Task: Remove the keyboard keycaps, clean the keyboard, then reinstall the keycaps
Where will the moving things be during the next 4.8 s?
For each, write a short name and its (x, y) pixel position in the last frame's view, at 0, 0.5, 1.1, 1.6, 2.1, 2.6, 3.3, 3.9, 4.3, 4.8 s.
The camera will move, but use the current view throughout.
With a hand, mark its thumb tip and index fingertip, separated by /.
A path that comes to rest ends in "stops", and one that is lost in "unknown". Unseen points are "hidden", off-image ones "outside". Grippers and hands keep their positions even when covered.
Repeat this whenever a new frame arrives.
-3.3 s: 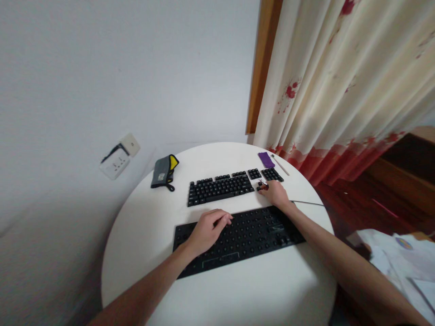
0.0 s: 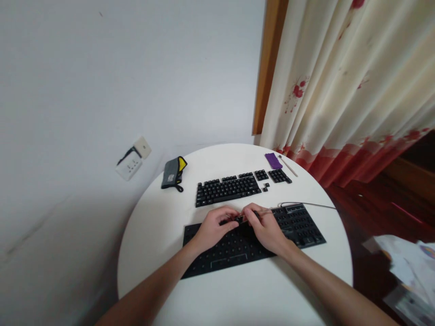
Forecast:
wire keycap puller: (256, 213) (255, 217) (256, 213) (248, 224) (277, 192) (278, 189) (275, 187) (320, 201) (317, 234) (309, 234)
small black keycap: (239, 218) (241, 220) (240, 219) (239, 222) (273, 194) (272, 192) (269, 188) stops
left hand: (238, 223)/(239, 216) (239, 222)/(242, 221) (240, 223)/(241, 217) (241, 226)/(238, 222) (237, 218)/(239, 223) stops
right hand: (246, 209)/(244, 221) (246, 213)/(239, 220) (252, 212)/(244, 214) (244, 228)/(234, 223) (276, 197)/(275, 196) (275, 194)/(277, 194) (272, 191)/(273, 191) (313, 193)/(297, 195) (309, 225)/(307, 237) (299, 230)/(301, 241)

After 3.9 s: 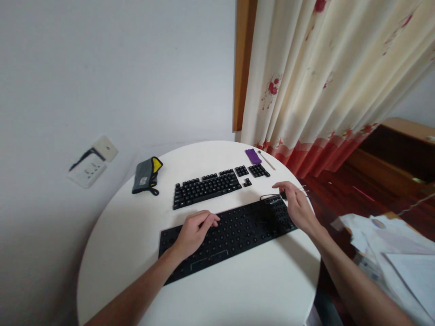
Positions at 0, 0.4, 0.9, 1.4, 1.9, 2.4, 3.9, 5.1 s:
wire keycap puller: (292, 193) (291, 223) (285, 224) (290, 220) (235, 214) (233, 220) (247, 198) (256, 179)
small black keycap: hidden hidden hidden (274, 229) (219, 224) (219, 223) (240, 198) (252, 182)
left hand: (215, 215)/(219, 222) (216, 215)/(219, 223) (217, 215)/(220, 223) (218, 218)/(221, 225) (222, 230)/(223, 220) (220, 226)/(222, 225) (213, 215)/(217, 219) (216, 219)/(219, 232)
right hand: (286, 185)/(273, 189) (284, 216)/(283, 227) (276, 221)/(279, 231) (280, 211)/(279, 224) (227, 211)/(227, 225) (224, 219)/(216, 221) (242, 200)/(239, 198) (255, 183)/(257, 184)

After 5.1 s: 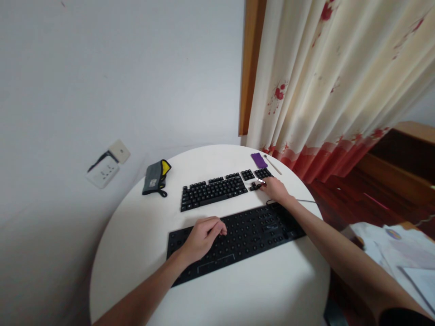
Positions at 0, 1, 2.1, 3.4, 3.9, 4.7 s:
wire keycap puller: (262, 183) (317, 223) (304, 226) (298, 226) (299, 223) (255, 221)
wide black keycap: hidden (292, 236) (292, 236) (285, 235) (286, 232) (239, 225)
left hand: (223, 222)/(225, 235) (224, 223)/(226, 235) (226, 223)/(226, 235) (227, 224)/(228, 236) (227, 224)/(227, 236) (231, 236)/(232, 219)
right hand: (261, 188)/(263, 188) (308, 215)/(308, 229) (296, 220)/(298, 233) (290, 221)/(291, 230) (293, 216)/(292, 228) (248, 216)/(249, 227)

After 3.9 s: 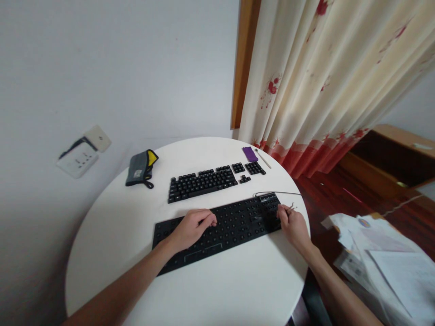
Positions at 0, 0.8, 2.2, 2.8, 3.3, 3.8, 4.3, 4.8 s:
wire keycap puller: (284, 213) (243, 211) (230, 227) (263, 176) (264, 173) (260, 172) (272, 168) (302, 207)
wide black keycap: (272, 222) (227, 215) (217, 218) (258, 178) (256, 176) stops
left hand: (215, 215)/(215, 227) (219, 226)/(220, 209) (215, 220)/(217, 216) (208, 211)/(213, 216) (209, 212)/(214, 219) stops
right hand: (278, 207)/(277, 218) (236, 206)/(237, 217) (225, 224)/(218, 217) (262, 179)/(264, 179) (261, 178)/(264, 176) (258, 179)/(261, 178) (265, 168)/(268, 172) (297, 199)/(293, 212)

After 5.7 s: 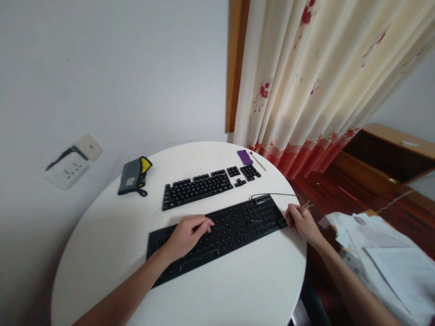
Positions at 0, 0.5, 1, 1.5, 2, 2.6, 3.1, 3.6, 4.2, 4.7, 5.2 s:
wire keycap puller: (297, 211) (241, 214) (214, 217) (217, 219) (218, 214) (257, 185) (269, 181) (264, 177) stops
small black keycap: (282, 223) (229, 222) (209, 222) (215, 226) (211, 216) (251, 186) (261, 184) (258, 180) stops
left hand: (210, 222)/(213, 229) (214, 229)/(217, 216) (211, 226)/(212, 222) (215, 230)/(218, 227) (207, 220)/(212, 217) (201, 217)/(207, 216) (205, 218)/(210, 219) (206, 219)/(211, 222) stops
right hand: (288, 204)/(287, 218) (236, 206)/(238, 220) (214, 212)/(209, 219) (217, 209)/(215, 217) (221, 212)/(213, 216) (252, 187)/(250, 186) (264, 187)/(265, 185) (260, 182)/(261, 182) stops

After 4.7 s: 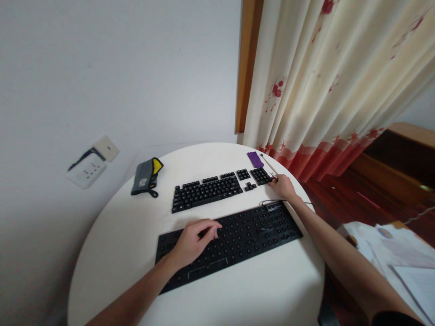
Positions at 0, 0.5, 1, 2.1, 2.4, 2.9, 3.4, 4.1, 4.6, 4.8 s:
wire keycap puller: (275, 178) (275, 178) (275, 178) (281, 163) (275, 162) (276, 166) stops
black keyboard base: (231, 238) (231, 238) (231, 238) (231, 238) (231, 238) (231, 238) (231, 238) (236, 243) (244, 237) (246, 238)
left hand: (216, 227)/(221, 229) (217, 227)/(221, 229) (217, 228)/(222, 230) (217, 226)/(221, 230) (217, 226)/(221, 229) (212, 224)/(217, 226) (145, 227)/(143, 203) (155, 287)/(152, 259) (158, 253)/(148, 232) (146, 198)/(137, 185)
right hand: (270, 184)/(273, 184) (270, 184)/(273, 184) (270, 184)/(271, 183) (275, 164)/(278, 162) (271, 163)/(273, 160) (277, 163)/(276, 166) (285, 182)/(280, 180) (275, 234)/(276, 214) (289, 227)/(285, 212) (294, 227)/(289, 215)

